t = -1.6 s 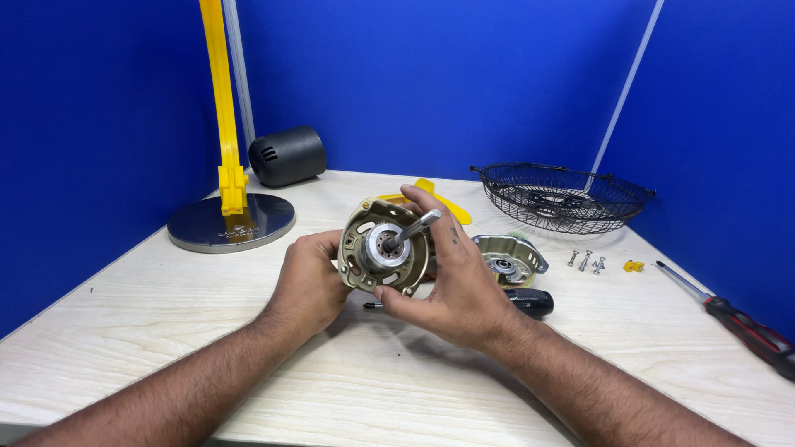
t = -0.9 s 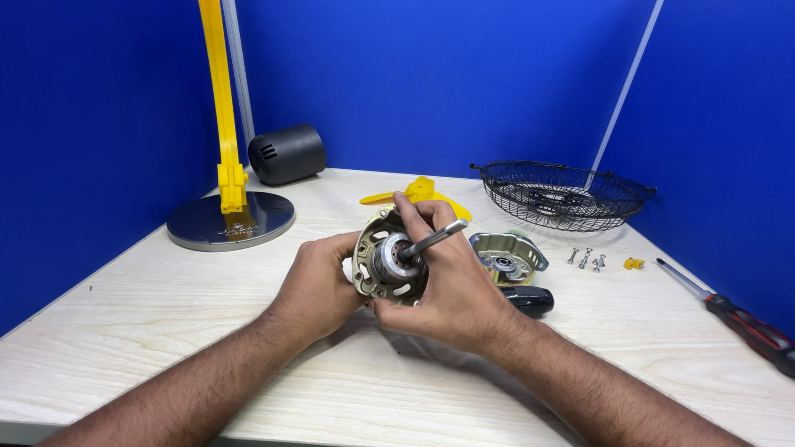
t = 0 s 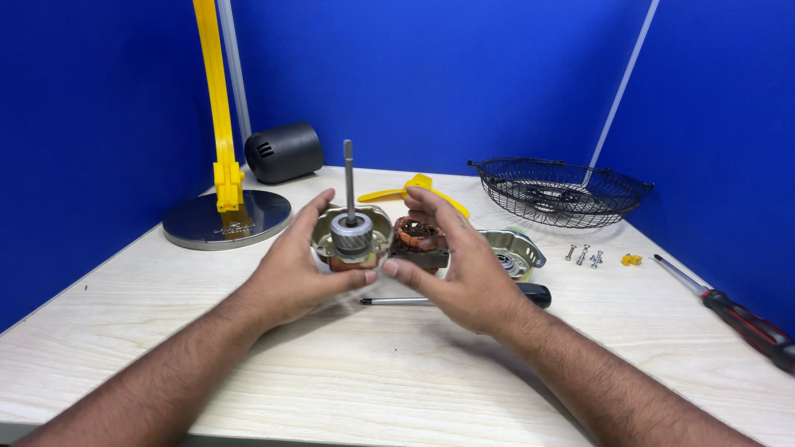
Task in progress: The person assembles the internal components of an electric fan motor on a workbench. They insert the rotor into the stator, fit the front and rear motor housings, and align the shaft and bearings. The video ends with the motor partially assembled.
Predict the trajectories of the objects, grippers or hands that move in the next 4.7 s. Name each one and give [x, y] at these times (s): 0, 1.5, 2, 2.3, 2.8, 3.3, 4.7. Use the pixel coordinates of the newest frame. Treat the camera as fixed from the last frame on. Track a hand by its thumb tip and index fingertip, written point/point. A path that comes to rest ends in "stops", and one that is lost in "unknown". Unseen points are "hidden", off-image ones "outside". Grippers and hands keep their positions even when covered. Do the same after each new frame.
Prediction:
metal motor housing with rotor and shaft: [352, 237] [323, 243] [315, 246] stops
stator with copper windings: [419, 242] [419, 242] [419, 242] [419, 242] [421, 244] [426, 241] [446, 225]
left hand: [377, 283]/[327, 194] [346, 255]/[297, 210] [349, 236]/[319, 192] [416, 271]/[402, 201] [420, 276]/[398, 196] [430, 277]/[413, 184] [459, 287]/[422, 185]
right hand: [390, 264]/[414, 196] [442, 212]/[449, 193] [439, 231]/[455, 203] [421, 262]/[449, 207] [425, 266]/[444, 211] [418, 264]/[453, 207] [485, 201]/[422, 205]

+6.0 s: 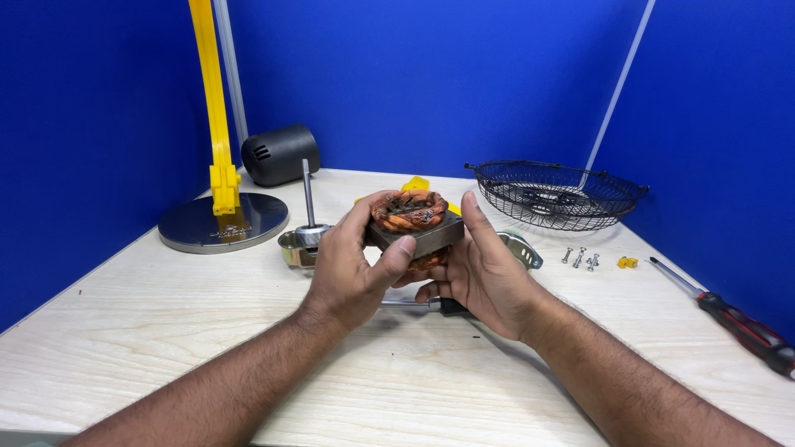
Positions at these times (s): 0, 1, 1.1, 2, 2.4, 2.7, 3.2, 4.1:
left hand: [412, 239]/[394, 199] [366, 214]/[403, 228] [366, 214]/[403, 227] [374, 213]/[408, 219] [381, 209]/[392, 208] [428, 237]/[388, 216] [397, 216]/[377, 210] [373, 208]/[385, 221]
right hand: [471, 197]/[405, 229] [452, 218]/[433, 265] [448, 218]/[432, 266] [468, 208]/[409, 217] [464, 208]/[411, 225] [449, 207]/[408, 216] [470, 194]/[416, 219] [441, 221]/[428, 212]

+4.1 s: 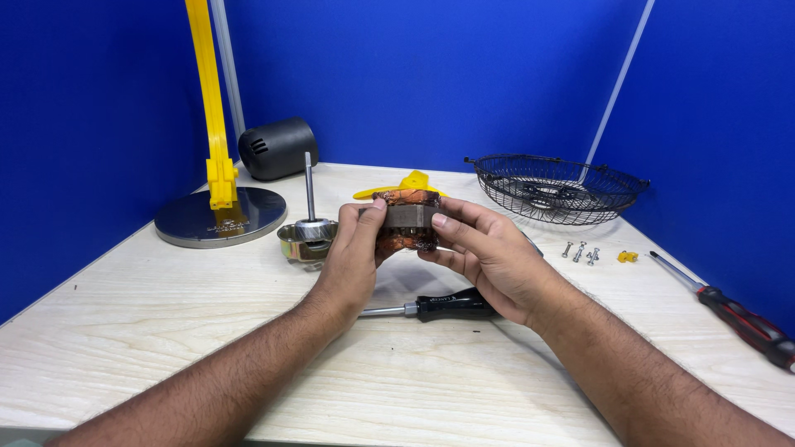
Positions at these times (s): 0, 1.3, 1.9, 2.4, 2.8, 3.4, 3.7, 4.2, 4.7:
stator with copper windings: [407, 220] [402, 213] [408, 223] [411, 225] [402, 229] [376, 238] [384, 243] [441, 213] [456, 200]
left hand: [371, 201]/[383, 215] [362, 196]/[391, 208] [363, 185]/[402, 231] [366, 199]/[413, 240] [363, 218]/[414, 235] [343, 224]/[392, 222] [349, 223]/[396, 226] [381, 216]/[401, 220] [331, 216]/[270, 183]
right hand: [440, 215]/[427, 206] [440, 211]/[420, 220] [447, 205]/[437, 234] [449, 205]/[448, 233] [436, 214]/[441, 219] [396, 253]/[425, 204] [387, 282]/[417, 211] [444, 213]/[461, 178] [469, 192]/[456, 180]

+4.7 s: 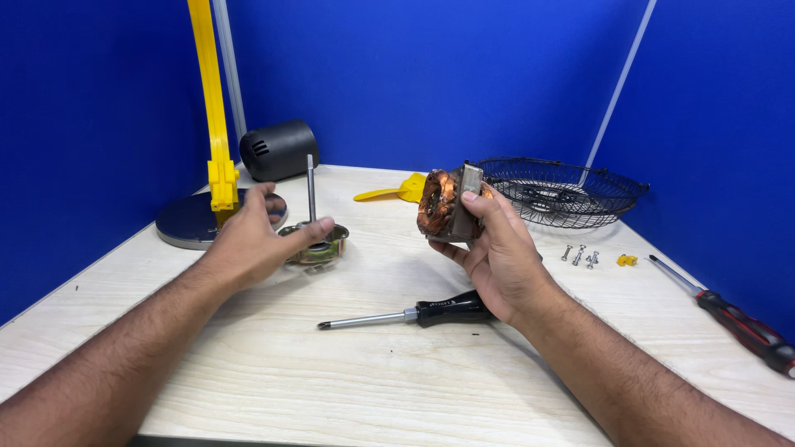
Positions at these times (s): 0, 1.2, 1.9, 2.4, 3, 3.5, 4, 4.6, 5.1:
metal motor housing with rotor and shaft: [313, 243] [364, 265] [367, 275] [368, 281] [357, 282] [358, 279] [364, 284] [370, 270] [373, 270]
stator with copper windings: [455, 204] [439, 190] [394, 229] [382, 246] [379, 252] [378, 250] [379, 252] [370, 257] [374, 261]
black-handled screwdriver: [427, 313] [427, 313] [427, 313] [427, 313] [427, 313] [427, 313] [427, 313] [427, 313] [450, 330]
left hand: [330, 219]/[271, 186] [377, 303]/[375, 243] [390, 314]/[373, 191] [394, 307]/[365, 190] [380, 307]/[358, 218] [378, 305]/[358, 229] [378, 307]/[358, 226] [376, 313]/[369, 218] [383, 314]/[367, 220]
right hand: [468, 195]/[456, 183] [430, 212]/[458, 148] [382, 261]/[403, 183] [372, 273]/[407, 166] [390, 290]/[394, 230] [388, 287]/[394, 227] [388, 312]/[397, 228] [386, 316]/[389, 224] [401, 293]/[397, 238]

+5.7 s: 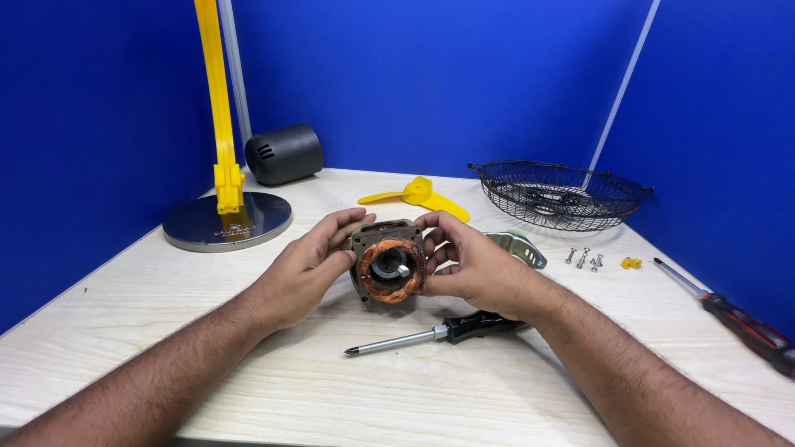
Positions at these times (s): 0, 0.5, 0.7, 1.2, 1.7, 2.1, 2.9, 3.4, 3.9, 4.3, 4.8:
left hand: [351, 253]/[360, 210] [352, 233]/[357, 233] [352, 233]/[357, 235] [348, 233]/[354, 237] [366, 272]/[356, 271] [364, 241]/[366, 228] [361, 241]/[365, 225] [356, 237]/[361, 226] [356, 243]/[362, 232] [350, 235]/[362, 238] [355, 221]/[370, 256]
right hand: [412, 289]/[410, 230] [415, 270]/[414, 230] [415, 269]/[417, 246] [420, 263]/[417, 241] [434, 243]/[427, 223] [425, 239]/[425, 219] [429, 241]/[423, 239] [427, 243]/[417, 232] [429, 247]/[418, 235] [420, 243]/[413, 237] [418, 238]/[411, 230]

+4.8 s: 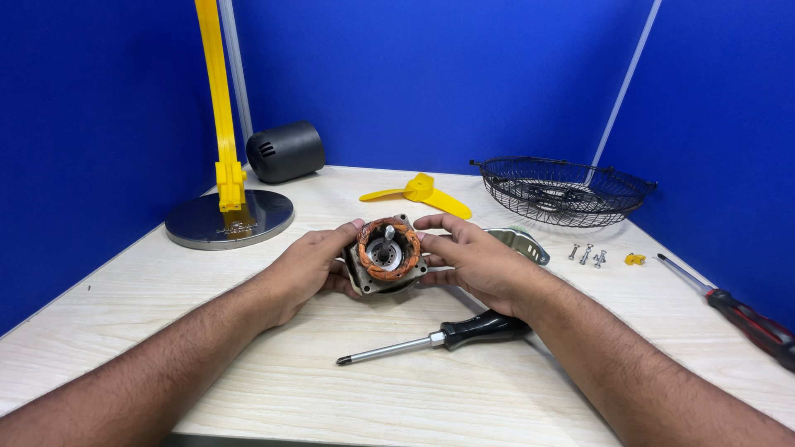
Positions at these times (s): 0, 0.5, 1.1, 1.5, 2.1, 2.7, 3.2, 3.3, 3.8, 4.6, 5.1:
metal motor housing with rotor and shaft: [385, 262] [387, 273] [388, 268] [383, 257] [385, 254] [397, 257] [398, 252] [399, 253] stops
stator with copper windings: [388, 252] [386, 240] [389, 236] [382, 227] [383, 225] [397, 229] stops
black-handled screwdriver: [451, 335] [452, 345] [453, 342] [456, 347] [458, 318] [469, 314] stops
left hand: [357, 219]/[371, 254] [349, 214]/[363, 254] [352, 227]/[359, 264] [345, 221]/[356, 261] [346, 221]/[361, 266] [359, 214]/[363, 270] [380, 272]/[373, 224] [380, 269]/[373, 226] [381, 269]/[372, 229] [371, 278]/[361, 234] [383, 281]/[381, 226]
right hand: [420, 235]/[412, 228] [427, 228]/[411, 244] [433, 225]/[420, 243] [402, 271]/[425, 213] [412, 270]/[412, 223] [424, 272]/[426, 235] [423, 273]/[429, 235] [426, 274]/[430, 234] [425, 274]/[430, 236] [427, 271]/[421, 223] [419, 280]/[406, 225]

